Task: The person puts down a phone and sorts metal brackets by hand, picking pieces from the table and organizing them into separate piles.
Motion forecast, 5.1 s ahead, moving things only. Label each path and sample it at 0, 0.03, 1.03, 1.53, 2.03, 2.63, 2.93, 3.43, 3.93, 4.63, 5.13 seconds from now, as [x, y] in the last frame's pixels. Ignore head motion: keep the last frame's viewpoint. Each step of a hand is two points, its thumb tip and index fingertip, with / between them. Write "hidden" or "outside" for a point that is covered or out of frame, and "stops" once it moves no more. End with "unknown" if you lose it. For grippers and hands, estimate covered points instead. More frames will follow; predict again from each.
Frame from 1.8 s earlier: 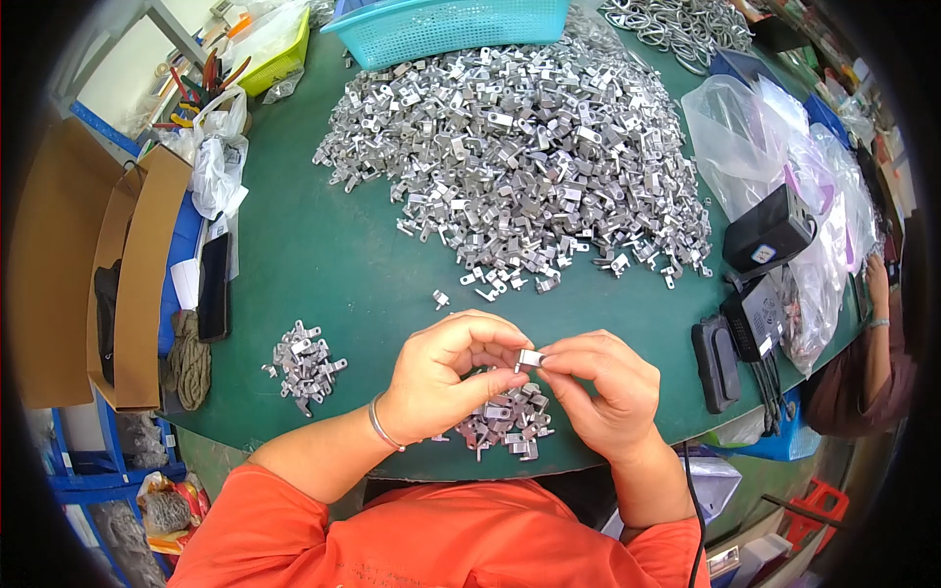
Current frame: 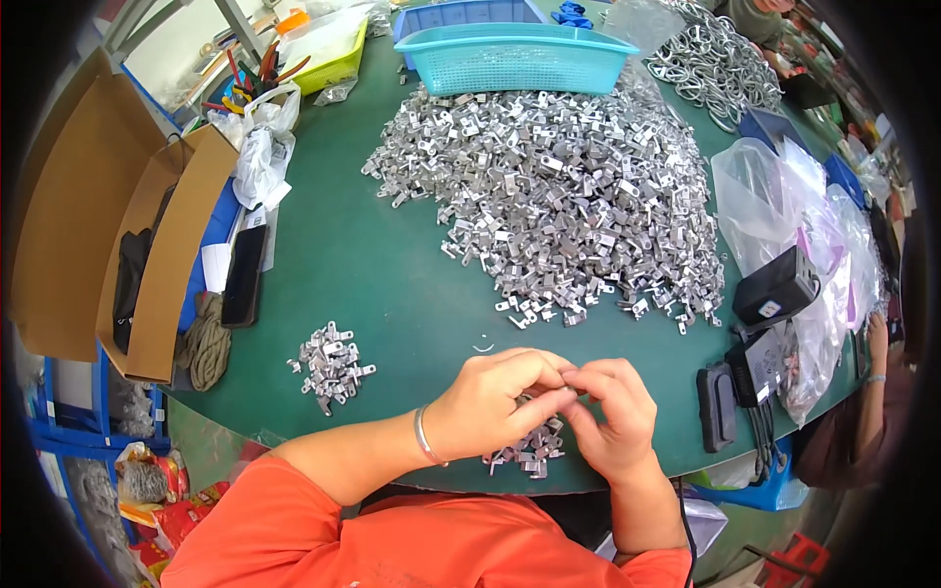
small silver metal bracket: [569, 388] [568, 391] [558, 378] [557, 388] [319, 346] hidden hidden hidden hidden hidden hidden
small silver metal bracket: [504, 304] [504, 304] [504, 304] [504, 304] [504, 304] [525, 332] [536, 348] [555, 374] [556, 377] [473, 351] [334, 339]
left hand: [556, 387]/[555, 378] [562, 398]/[562, 388] [547, 395]/[553, 363] [543, 392]/[552, 378] [308, 345]/[317, 337] [510, 308]/[515, 297] [492, 315]/[497, 307] [540, 386]/[549, 368] [538, 389]/[551, 363] [451, 357]/[464, 353] [322, 348]/[323, 339]
right hand: [562, 397]/[570, 374] [564, 398]/[573, 374] [563, 387]/[572, 372] [562, 393]/[568, 384] [581, 387]/[585, 382] [578, 381]/[585, 377] [574, 388]/[577, 384] [556, 386]/[569, 371] [561, 390]/[573, 377] [579, 401]/[571, 394] [585, 391]/[579, 385]

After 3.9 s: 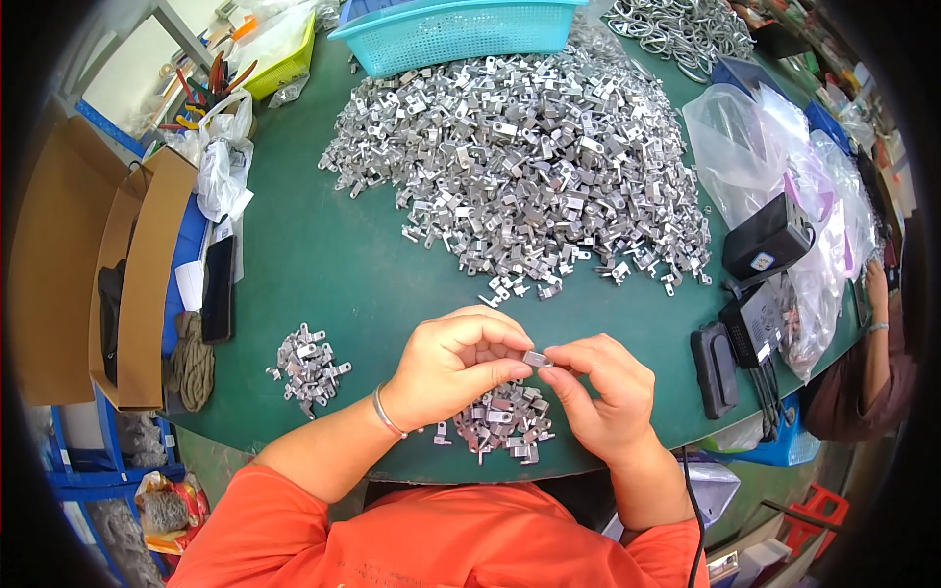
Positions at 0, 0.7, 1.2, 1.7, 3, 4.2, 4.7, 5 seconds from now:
small silver metal bracket: [535, 359] [439, 340] [307, 342] hidden hidden hidden hidden hidden
small silver metal bracket: [491, 300] [491, 300] [491, 300] hidden [520, 352] [879, 315] [555, 326] [536, 328]
left hand: [518, 372]/[529, 344] [421, 349]/[432, 343] [296, 353]/[296, 345] [497, 314]/[499, 301] [515, 361]/[519, 338] [882, 378]/[894, 324] [544, 337]/[544, 322] [506, 373]/[512, 360]
right hand: [543, 371]/[553, 356] [564, 381]/[552, 375] [569, 370]/[560, 365] [568, 364]/[561, 360] [531, 366]/[535, 350] [563, 352]/[565, 328] [581, 349]/[585, 321] [529, 368]/[529, 356]

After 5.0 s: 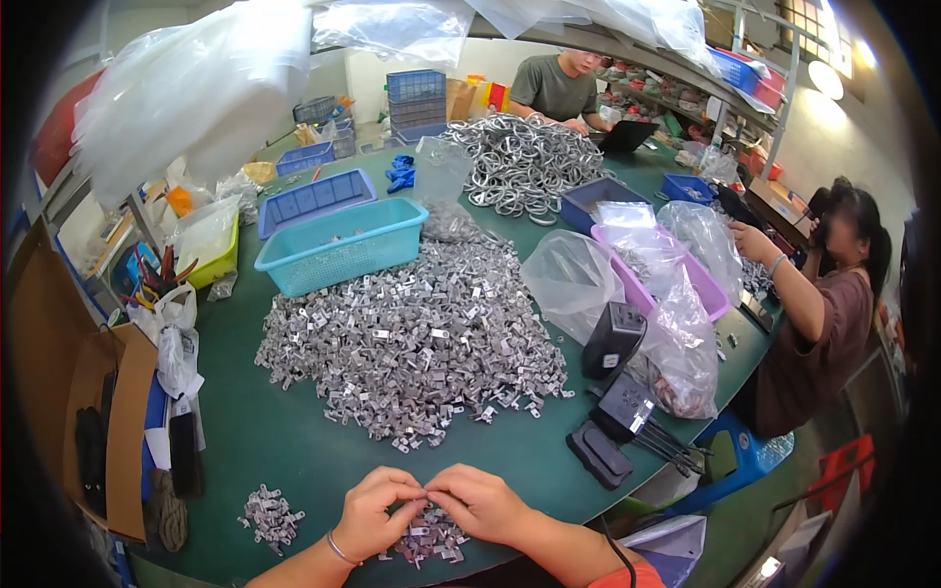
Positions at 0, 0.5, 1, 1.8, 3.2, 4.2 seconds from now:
small silver metal bracket: [432, 467] [407, 474] [399, 467] [417, 479] [431, 487] [434, 489]
left hand: [421, 502]/[421, 492] [403, 489]/[396, 471] [395, 474]/[391, 458] [411, 488]/[407, 475] [425, 499]/[423, 479] [425, 499]/[420, 482]
right hand: [435, 494]/[431, 486] [430, 490]/[425, 480] [440, 485]/[439, 476] [433, 485]/[434, 460] [442, 491]/[441, 481] [450, 492]/[444, 489]

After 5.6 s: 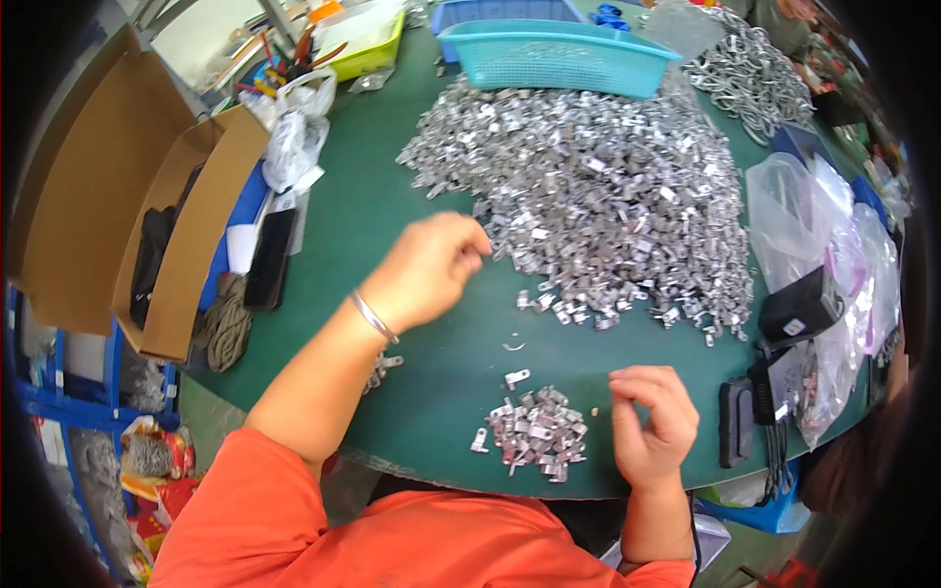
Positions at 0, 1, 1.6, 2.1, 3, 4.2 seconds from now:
small silver metal bracket: hidden hidden [586, 386] [588, 383] [593, 379] [593, 5]
left hand: [476, 262]/[481, 251] [502, 304]/[499, 291] [587, 369]/[583, 369] [574, 370]/[588, 367] [582, 366]/[593, 364] [590, 9]/outside
right hand: [618, 393]/[617, 385] [599, 396]/[596, 385] [599, 391]/[600, 357] [595, 393]/[604, 379] [603, 390]/[612, 383] [613, 392]/[621, 388]

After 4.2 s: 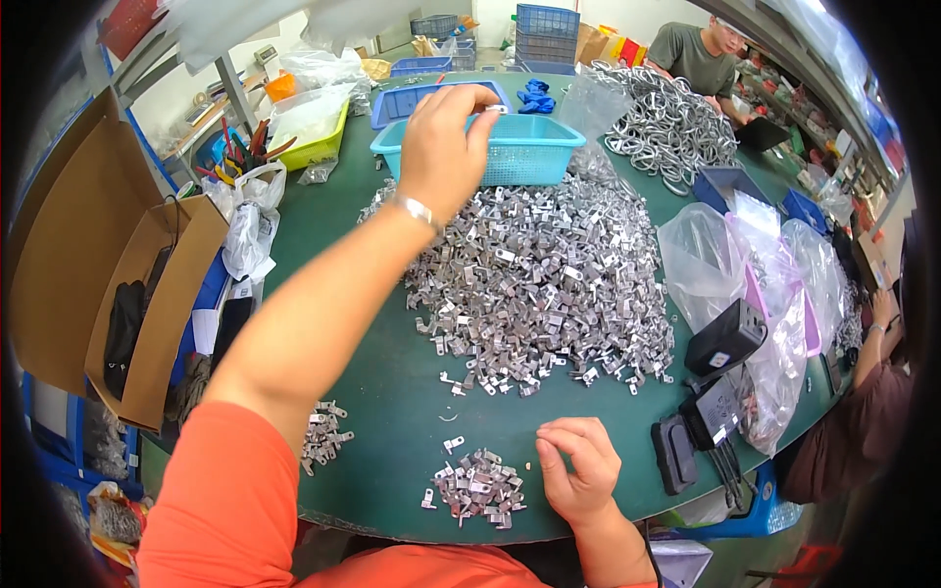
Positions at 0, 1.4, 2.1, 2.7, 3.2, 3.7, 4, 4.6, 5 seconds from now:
small silver metal bracket: [445, 378] [445, 378] [445, 378] [445, 378] [445, 378] [445, 378] [445, 378] [445, 378] [499, 410]
left hand: [493, 113]/[490, 104] [497, 442]/[501, 434] [507, 444]/[515, 424] [513, 449]/[520, 422] [513, 453]/[520, 434] [511, 454]/[519, 430] [499, 457]/[509, 451] [450, 415]/[453, 410] [488, 414]/[493, 409]
right hand: [538, 440]/[543, 436] [504, 448]/[516, 428] [523, 444]/[528, 427] [531, 443]/[533, 427] [533, 442]/[538, 432] [532, 449]/[543, 445] [534, 459]/[539, 465] [541, 452]/[540, 456] [529, 445]/[529, 431]

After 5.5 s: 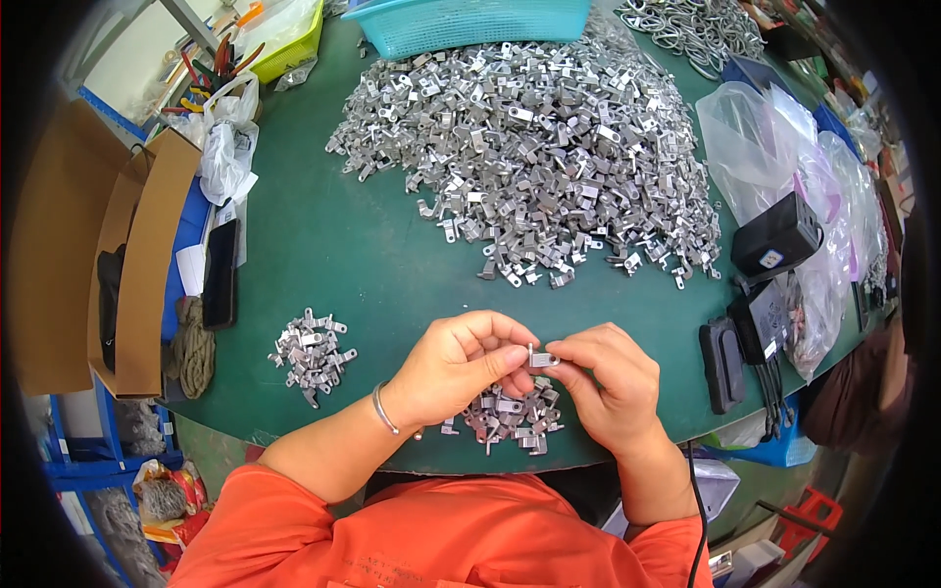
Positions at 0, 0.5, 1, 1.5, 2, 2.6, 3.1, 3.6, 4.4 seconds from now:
small silver metal bracket: [541, 359] [537, 360] [529, 354] [505, 385] hidden hidden hidden hidden hidden
small silver metal bracket: [487, 270] [487, 270] [487, 270] [487, 270] [504, 294] [540, 351] [543, 351] [514, 402] hidden
left hand: [522, 346]/[534, 343] [520, 345]/[530, 352] [528, 367]/[532, 343] [487, 401]/[493, 393] [497, 309]/[497, 289] [527, 365]/[531, 323] [527, 364]/[533, 338] [497, 414]/[504, 407] [509, 280]/[507, 268]
right hand: [547, 362]/[555, 346] [546, 367]/[554, 351] [546, 365]/[552, 353] [531, 398]/[522, 385] [546, 363]/[548, 348] [550, 360]/[555, 346] [554, 361]/[558, 352] [532, 407]/[524, 394] [551, 363]/[551, 355]

